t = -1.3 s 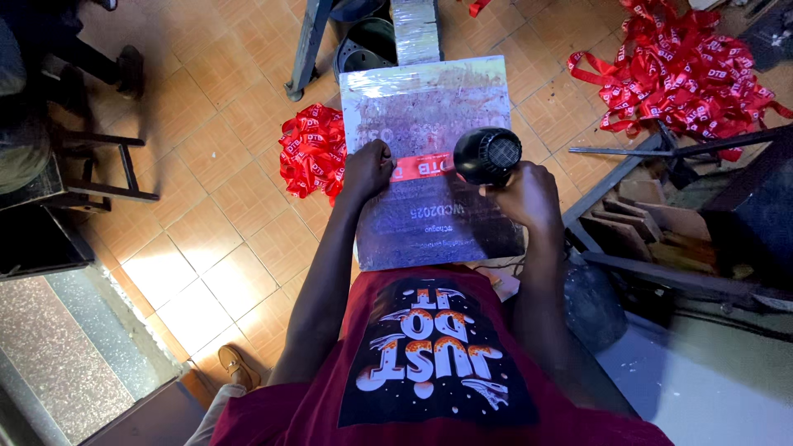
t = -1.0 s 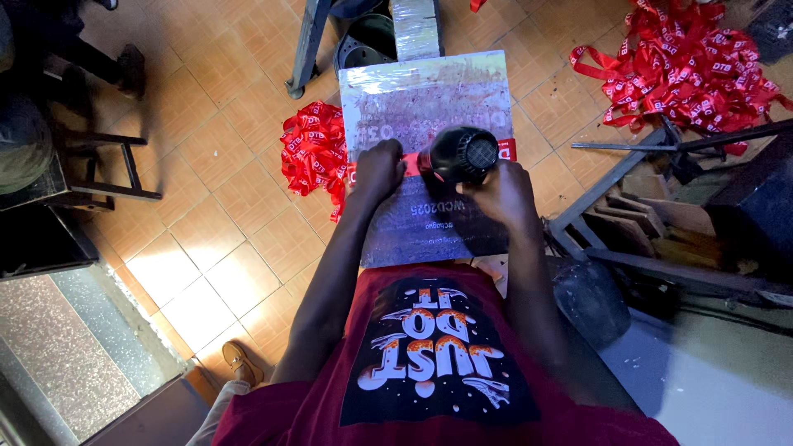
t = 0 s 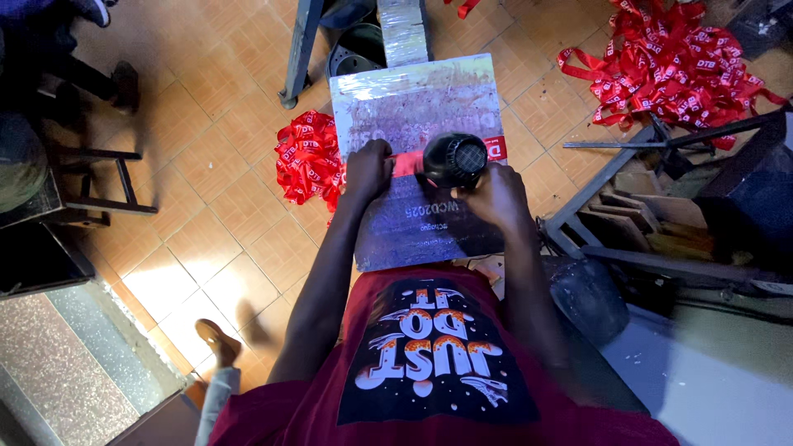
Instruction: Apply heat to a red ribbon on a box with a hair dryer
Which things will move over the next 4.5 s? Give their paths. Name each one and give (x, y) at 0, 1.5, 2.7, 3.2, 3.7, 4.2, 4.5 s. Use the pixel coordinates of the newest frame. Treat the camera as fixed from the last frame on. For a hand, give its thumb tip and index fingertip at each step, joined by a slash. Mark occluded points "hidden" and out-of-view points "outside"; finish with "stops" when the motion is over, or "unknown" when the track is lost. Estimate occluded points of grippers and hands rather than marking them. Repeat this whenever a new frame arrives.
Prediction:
black hair dryer: (455, 161) (465, 149) (471, 152) (452, 150) (474, 146) (473, 143) (471, 152)
left hand: (392, 160)/(387, 152) (386, 158)/(381, 157) (398, 178)/(398, 169) (388, 161)/(382, 157) stops
right hand: (451, 191)/(473, 189) (461, 182)/(479, 177) (471, 180)/(493, 177) (446, 183)/(465, 172) (466, 178)/(495, 175) (473, 177)/(490, 175) (471, 181)/(485, 186)

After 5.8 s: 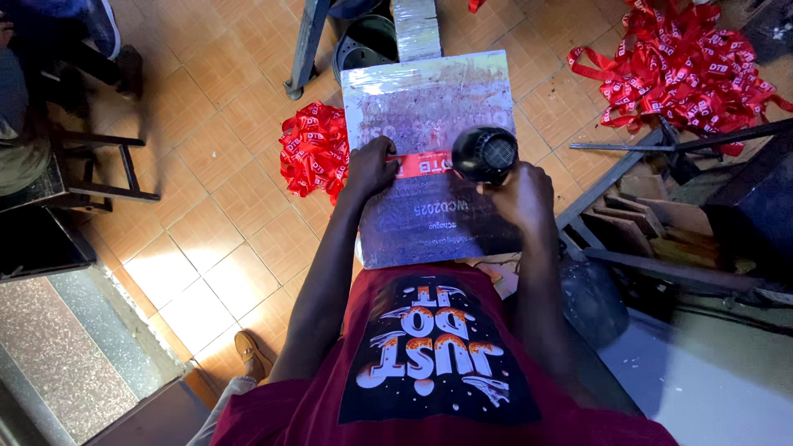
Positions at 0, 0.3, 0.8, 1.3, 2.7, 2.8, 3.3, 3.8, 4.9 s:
black hair dryer: (484, 156) (467, 161) (507, 151) (464, 145) (469, 139) (458, 140) (483, 147) (445, 152) (484, 146)
red ribbon with white lettering: (425, 164) (417, 163) (437, 162) (415, 156) (417, 157) (413, 159) (424, 156) (404, 159) (417, 157)
left hand: (396, 163)/(392, 152) (402, 163)/(399, 147) (422, 165)/(418, 158) (391, 159)/(385, 151) (392, 152)/(388, 150) (392, 154)/(388, 149) (390, 155)/(388, 149) (390, 157)/(388, 150) (370, 157)/(371, 154)
right hand: (480, 186)/(500, 183) (463, 191)/(483, 185) (496, 182)/(519, 190) (460, 180)/(478, 177) (466, 169)/(484, 166) (458, 173)/(472, 164) (480, 180)/(501, 174) (449, 182)/(466, 173) (481, 181)/(498, 178)

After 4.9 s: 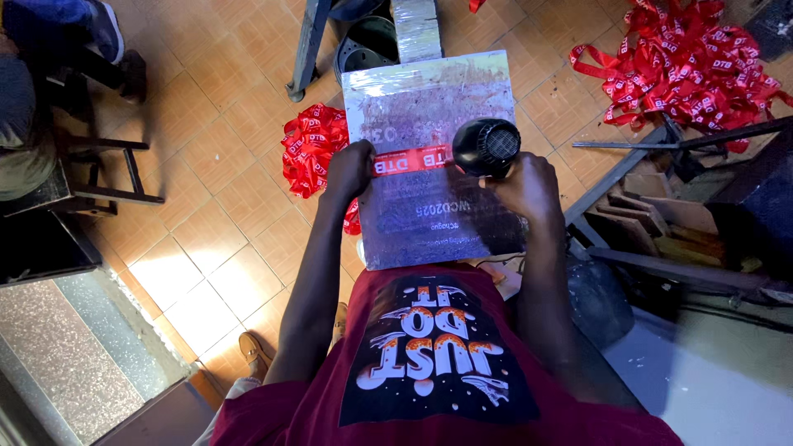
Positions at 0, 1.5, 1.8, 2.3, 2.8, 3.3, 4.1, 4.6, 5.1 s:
black hair dryer: (486, 147) (486, 149) (462, 146) (471, 156) (501, 151) (484, 145) (477, 155) (489, 152) (488, 147)
left hand: (372, 159)/(373, 156) (396, 152)/(392, 148) (395, 152)/(393, 147) (408, 159)/(406, 149) (362, 161)/(357, 156) (400, 155)/(397, 151) (405, 165)/(399, 151) stops
right hand: (483, 182)/(500, 179) (483, 183)/(502, 178) (460, 176)/(481, 169) (469, 186)/(486, 179) (496, 184)/(514, 182) (480, 178)/(502, 176) (478, 187)/(498, 180) (484, 182)/(507, 179) (485, 178)/(506, 178)

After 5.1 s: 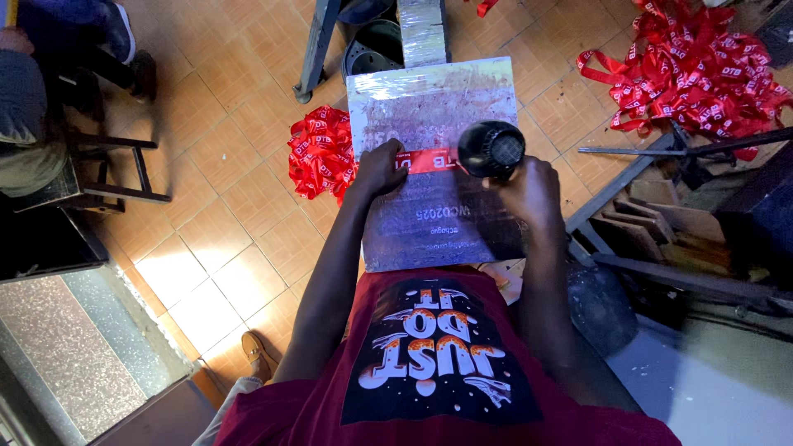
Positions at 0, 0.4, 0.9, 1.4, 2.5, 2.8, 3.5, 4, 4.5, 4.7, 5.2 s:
black hair dryer: (491, 150) (484, 158) (498, 146) (470, 161) (513, 144) (484, 148) (476, 152) (502, 155) (490, 157) (500, 148) (509, 156)
right hand: (487, 181)/(508, 181) (480, 186)/(503, 189) (489, 180)/(509, 181) (467, 188)/(488, 184) (502, 178)/(523, 177) (478, 174)/(497, 174) (468, 181)/(495, 179) (498, 186)/(516, 186) (483, 186)/(510, 186) (492, 172)/(516, 186) (500, 188)/(525, 189)

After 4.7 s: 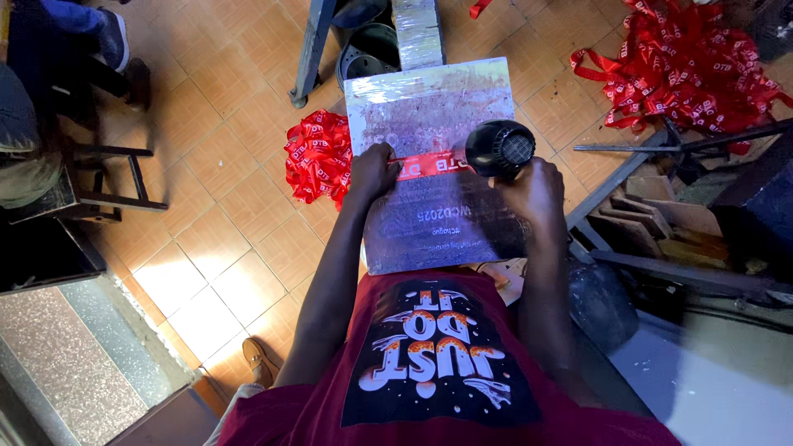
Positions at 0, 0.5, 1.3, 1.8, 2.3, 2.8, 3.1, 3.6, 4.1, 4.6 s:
black hair dryer: (499, 149) (509, 156) (505, 156) (501, 154) (470, 152) (483, 151) (479, 154) (480, 158) (501, 152) (474, 162)
left hand: (399, 165)/(391, 159) (398, 165)/(390, 160) (415, 164)/(409, 153) (395, 171)/(392, 164) (405, 165)/(395, 154) stops
right hand: (493, 172)/(517, 186) (501, 188)/(526, 188) (499, 186)/(523, 189) (493, 185)/(517, 186) (468, 182)/(491, 175) (481, 179)/(495, 178) (476, 182)/(496, 177) (472, 188)/(499, 184) (494, 183)/(518, 182) (471, 189)/(493, 184)

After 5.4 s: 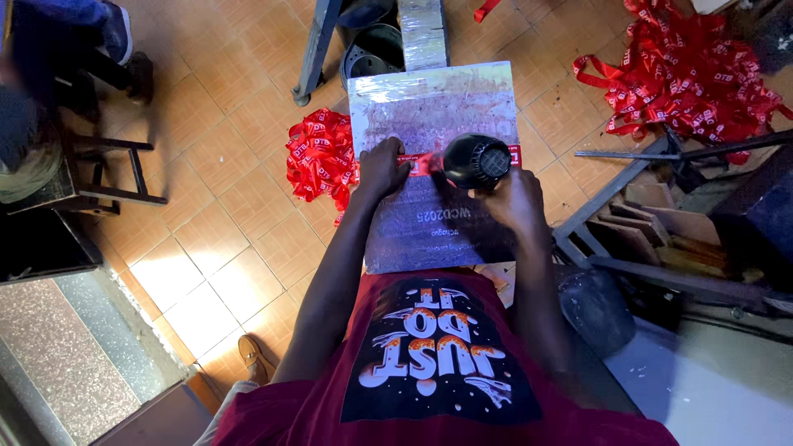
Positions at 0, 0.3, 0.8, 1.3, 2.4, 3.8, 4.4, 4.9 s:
black hair dryer: (476, 162) (502, 157) (495, 157) (507, 157) (479, 160) (504, 171) (522, 159) (500, 145)
left hand: (410, 164)/(401, 153) (410, 165)/(401, 153) (432, 166)/(426, 154) (387, 160)/(384, 153) (415, 166)/(409, 153) (418, 166)/(411, 155) (397, 166)/(395, 161) (413, 155)/(405, 151)
right hand: (472, 190)/(495, 188) (493, 186)/(517, 186) (488, 182)/(509, 184) (500, 188)/(521, 189) (476, 190)/(498, 185) (489, 195)/(510, 204) (509, 184)/(519, 196) (494, 176)/(515, 176)

